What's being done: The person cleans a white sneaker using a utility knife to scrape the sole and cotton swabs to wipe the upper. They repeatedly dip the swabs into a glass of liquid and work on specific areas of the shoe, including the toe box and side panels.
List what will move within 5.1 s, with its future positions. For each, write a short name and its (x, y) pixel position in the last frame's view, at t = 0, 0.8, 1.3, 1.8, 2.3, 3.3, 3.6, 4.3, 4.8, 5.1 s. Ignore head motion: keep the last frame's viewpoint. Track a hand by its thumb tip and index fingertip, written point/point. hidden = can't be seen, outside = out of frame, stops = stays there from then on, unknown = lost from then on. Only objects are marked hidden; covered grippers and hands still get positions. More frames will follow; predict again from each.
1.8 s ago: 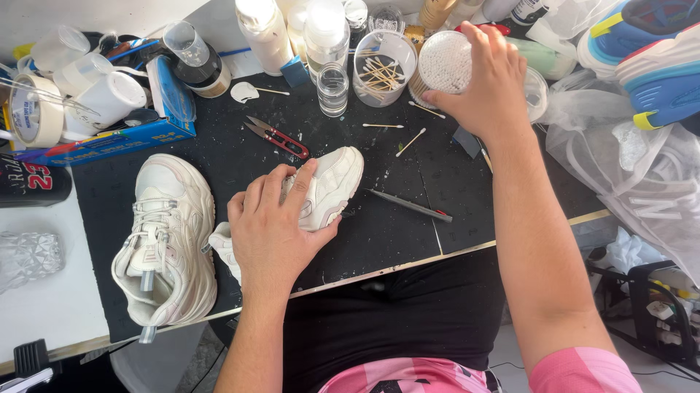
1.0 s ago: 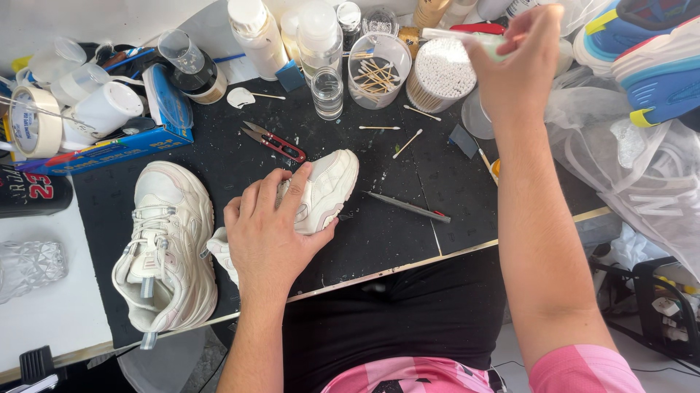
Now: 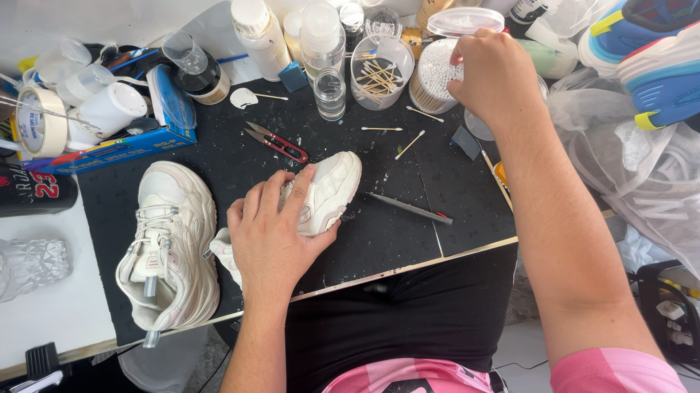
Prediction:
bunch of cotton swabs: hidden hidden hidden (452, 72) (456, 72) (501, 55) (506, 72) (428, 169) (415, 175) (415, 175)
loose cotton swab: (425, 114) (425, 114) (425, 114) (425, 114) (425, 114) (425, 114) (425, 114) (425, 114) (425, 114) (413, 122)
right hand: (457, 86)/(459, 64) (452, 82)/(448, 64) (458, 79)/(455, 69) (457, 70)/(457, 56) (451, 77)/(450, 67) (537, 62)/(529, 51) (525, 74)/(537, 66) (448, 171)/(449, 165) (437, 133)/(433, 123) (429, 128)/(426, 118)

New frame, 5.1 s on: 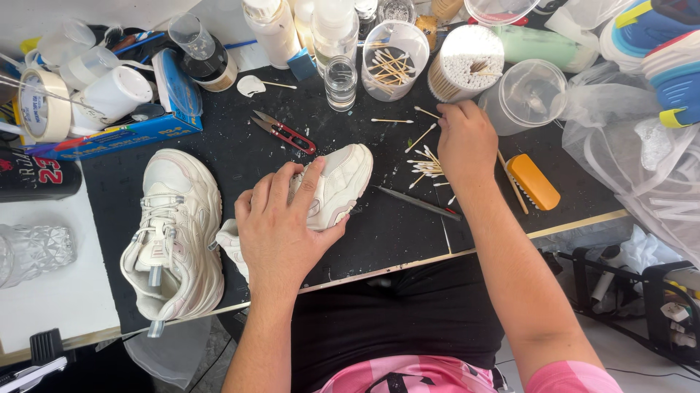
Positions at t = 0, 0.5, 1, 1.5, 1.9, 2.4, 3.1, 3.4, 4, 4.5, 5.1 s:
bunch of cotton swabs: (430, 167) (430, 167) (430, 167) (430, 167) (430, 167) (430, 167) (429, 171) (416, 165) (402, 153) (382, 137) (382, 137)
loose cotton swab: (428, 112) (433, 119) (411, 139) (388, 116) (391, 122) hidden hidden hidden hidden hidden hidden
loose cotton swab: (421, 138) (421, 138) (409, 144) (392, 121) (393, 126) hidden hidden hidden hidden hidden hidden
wooden cotton swab: hidden hidden hidden hidden hidden hidden hidden hidden hidden (441, 170) (416, 136)
right hand: (444, 120)/(441, 109) (449, 125)/(447, 125) (426, 140)/(424, 127) (406, 129)/(402, 119) (404, 133)/(412, 127) (415, 82)/(426, 79) (466, 188)/(430, 144) (432, 173)/(413, 147) (397, 141)/(378, 119) (451, 169)/(456, 160) (407, 126)/(411, 122)

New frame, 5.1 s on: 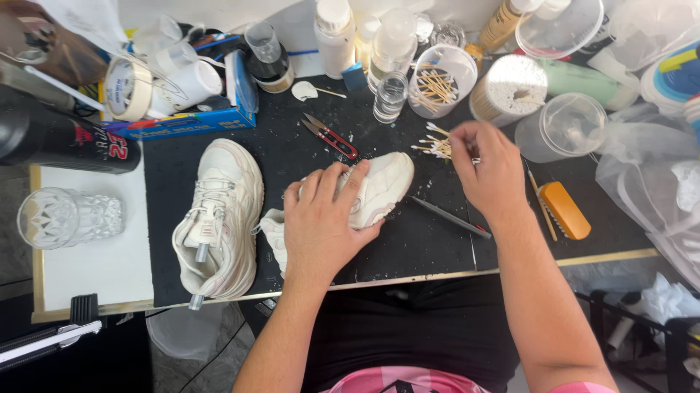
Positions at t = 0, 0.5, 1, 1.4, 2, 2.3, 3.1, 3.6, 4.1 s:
wooden cotton swab: (462, 152) (405, 87) (441, 175) (430, 193) (434, 184) (434, 188) (436, 188) (467, 110) (421, 82)
right hand: (453, 141)/(458, 138) (410, 85)/(415, 83) (446, 177)/(445, 167) (425, 193)/(430, 190) (431, 185)/(433, 186) (430, 188)/(431, 189) (429, 182)/(431, 185) (466, 107)/(465, 106) (428, 88)/(426, 84)

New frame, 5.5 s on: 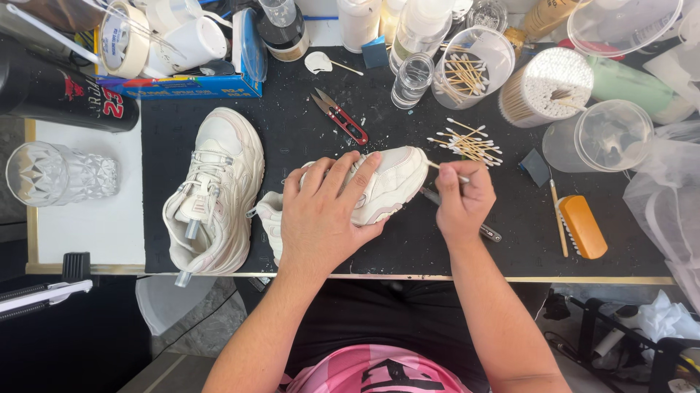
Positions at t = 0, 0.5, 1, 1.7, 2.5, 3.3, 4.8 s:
wooden cotton swab: (447, 171) (445, 168) (503, 102) hidden hidden hidden hidden
gray utility knife: (460, 214) (460, 214) (460, 214) (466, 182) (456, 171) (456, 176) (453, 197)
left hand: (382, 225)/(376, 155) (384, 225)/(381, 156) (381, 225)/(377, 157) (389, 211)/(396, 139) (403, 204)/(406, 138) stops
right hand: (445, 169)/(447, 173) (445, 167)/(445, 167) (493, 100)/(510, 93) (464, 189)/(471, 174) (439, 164)/(444, 163) (439, 169)/(450, 163) (439, 187)/(449, 187)

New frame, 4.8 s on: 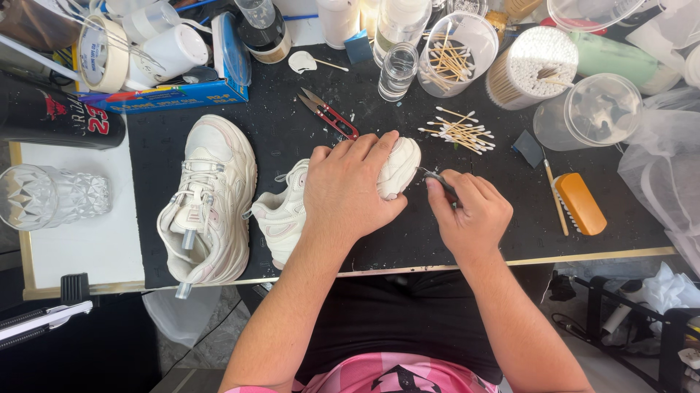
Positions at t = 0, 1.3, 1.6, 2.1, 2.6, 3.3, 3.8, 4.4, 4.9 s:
right hand: (431, 178)/(441, 177) (429, 180)/(439, 179) (427, 181)/(439, 180) (422, 189)/(434, 188) (430, 177)/(440, 176) (425, 187)/(437, 185) stops

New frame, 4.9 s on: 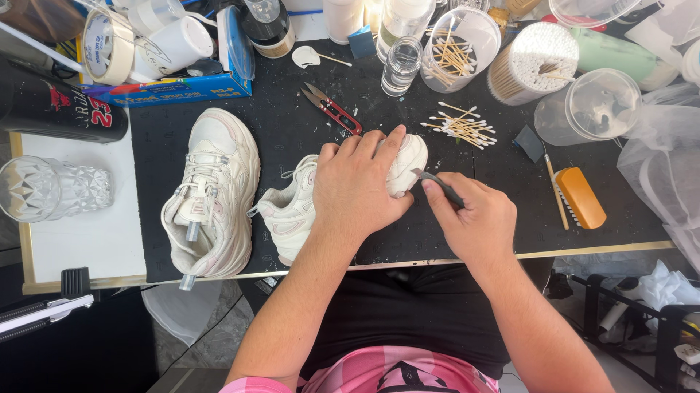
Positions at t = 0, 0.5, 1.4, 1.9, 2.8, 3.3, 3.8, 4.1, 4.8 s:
white sneaker: (341, 193) (342, 194) (343, 196) (336, 213) (333, 178) (334, 180) (346, 182) (359, 198) (349, 212)
gray utility knife: (444, 188) (440, 194) (460, 189) (482, 202) stops
left hand: (404, 198)/(399, 127) (409, 196)/(399, 127) (406, 200)/(388, 125) (404, 222)/(374, 155) (255, 191)/(246, 161) (335, 189)/(308, 151) (351, 222)/(338, 210) (373, 258)/(367, 240) (361, 245)/(330, 179)
right hand: (428, 186)/(436, 179) (424, 189)/(432, 184) (449, 189)/(456, 181) (396, 225)/(413, 142) (427, 162)/(415, 135) (414, 175)/(407, 137) (440, 158)/(402, 134) (462, 146)/(406, 143) (426, 159)/(399, 166)

